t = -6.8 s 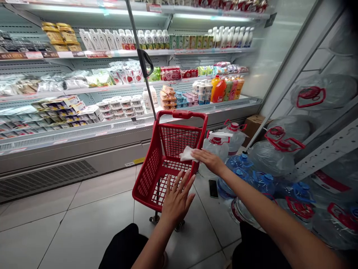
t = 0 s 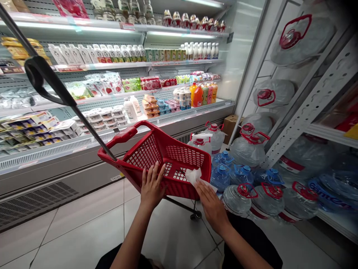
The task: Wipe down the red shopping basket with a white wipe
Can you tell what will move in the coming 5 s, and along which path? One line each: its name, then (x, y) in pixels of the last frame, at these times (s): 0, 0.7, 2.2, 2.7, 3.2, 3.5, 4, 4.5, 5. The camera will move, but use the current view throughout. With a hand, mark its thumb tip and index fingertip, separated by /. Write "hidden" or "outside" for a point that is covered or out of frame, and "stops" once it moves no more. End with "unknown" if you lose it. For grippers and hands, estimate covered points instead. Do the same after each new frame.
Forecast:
red wheeled shopping basket: (162, 162) (161, 165) (162, 172) (166, 172) (170, 173) (171, 172) (165, 168) (161, 171) (159, 171)
white wipe: (194, 176) (178, 174) (135, 172) (154, 175) (197, 182) (172, 179) (197, 185) (204, 169) (186, 199)
left hand: (165, 183)/(165, 165) (160, 185)/(163, 168) (133, 184)/(122, 172) (143, 186)/(141, 168) (157, 178)/(140, 168) (169, 180)/(159, 168) (163, 175)/(155, 165) (171, 184)/(169, 167) (165, 186)/(164, 167)
right hand: (207, 199)/(196, 184) (188, 195)/(176, 181) (136, 194)/(126, 180) (165, 195)/(151, 183) (206, 201)/(199, 188) (180, 197)/(171, 185) (208, 206)/(199, 192) (220, 178)/(207, 171) (206, 217)/(189, 209)

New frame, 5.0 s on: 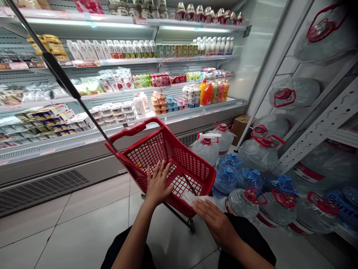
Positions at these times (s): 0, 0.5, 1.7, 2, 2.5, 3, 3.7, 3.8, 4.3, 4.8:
red wheeled shopping basket: (165, 167) (164, 169) (169, 168) (165, 167) (157, 168) stops
white wipe: (190, 198) (205, 174) (185, 164) (184, 179) (173, 171) (162, 185) (170, 166) (172, 163) (182, 153) (177, 157)
left hand: (170, 182)/(170, 164) (167, 183)/(169, 164) (181, 199)/(177, 180) (171, 196)/(166, 177) (183, 202)/(173, 181) (163, 203)/(153, 182) (159, 193)/(165, 177) (160, 193)/(169, 177) (170, 194)/(170, 177) (179, 191)/(173, 173)
right hand: (210, 218)/(193, 208) (219, 182)/(207, 175) (200, 169)/(187, 166) (200, 188)/(186, 185) (189, 177)/(176, 174) (174, 191)/(161, 190) (185, 175)/(171, 170) (189, 170)/(175, 167) (198, 164)/(185, 157) (191, 164)/(180, 156)

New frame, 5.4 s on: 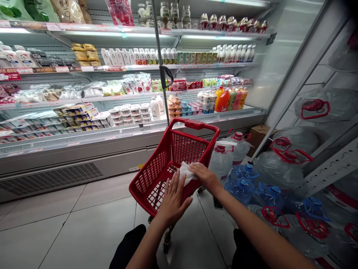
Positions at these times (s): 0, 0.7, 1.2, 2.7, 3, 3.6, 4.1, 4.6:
red wheeled shopping basket: (173, 167) (177, 164) (179, 167) (173, 167) (173, 166) (178, 156) (178, 159) (179, 161)
white wipe: (186, 173) (202, 151) (185, 189) (186, 182) (190, 188) (197, 188) (212, 181) (203, 203)
left hand: (190, 198)/(185, 176) (181, 203)/(181, 185) (185, 206)/(184, 187) (200, 207)/(192, 185) (177, 199)/(175, 178) (191, 191)/(189, 174) (184, 184)/(185, 170) (184, 187)/(191, 174)
right hand: (197, 174)/(188, 169) (214, 158)/(204, 146) (198, 203)/(183, 198) (194, 193)/(183, 186) (204, 191)/(190, 188) (196, 206)/(186, 191) (214, 196)/(210, 181) (213, 222)/(204, 206)

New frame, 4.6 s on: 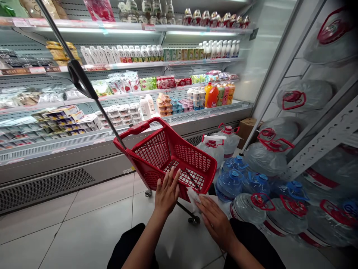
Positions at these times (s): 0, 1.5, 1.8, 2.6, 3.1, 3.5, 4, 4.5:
red wheeled shopping basket: (169, 159) (167, 160) (174, 160) (174, 165) (168, 167) (164, 168) stops
white wipe: (194, 197) (198, 170) (206, 168) (189, 173) (205, 170) (180, 176) (190, 170) (195, 168)
left hand: (175, 185)/(180, 171) (174, 175)/(177, 161) (184, 177)/(187, 161) (181, 179)/(182, 163) (176, 179)/(176, 163) (172, 184)/(171, 165) stops
right hand: (204, 214)/(195, 201) (204, 180)/(197, 170) (211, 177)/(206, 168) (189, 189)/(182, 174) (208, 183)/(204, 170) (180, 196)/(174, 181) (191, 185)/(187, 171) (201, 181)/(196, 170)

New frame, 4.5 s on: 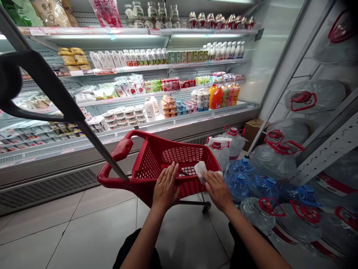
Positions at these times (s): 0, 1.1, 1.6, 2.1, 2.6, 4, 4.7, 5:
red wheeled shopping basket: (168, 169) (168, 169) (170, 170) (171, 168) (170, 169) (168, 163) (173, 171) (178, 162)
white wipe: (201, 170) (191, 172) (201, 170) (168, 178) (197, 171) (195, 184) (209, 190) (199, 204)
left hand: (178, 185)/(178, 166) (178, 185)/(178, 165) (164, 181)/(163, 163) (160, 181)/(160, 161) (167, 186)/(168, 164) (180, 176)/(168, 164) (165, 180)/(168, 167) (188, 194)/(186, 178)
right hand: (208, 183)/(202, 172) (194, 183)/(187, 172) (206, 180)/(200, 169) (157, 191)/(149, 178) (201, 179)/(194, 171) (195, 197)/(194, 181) (218, 199)/(208, 187) (204, 213)/(191, 199)

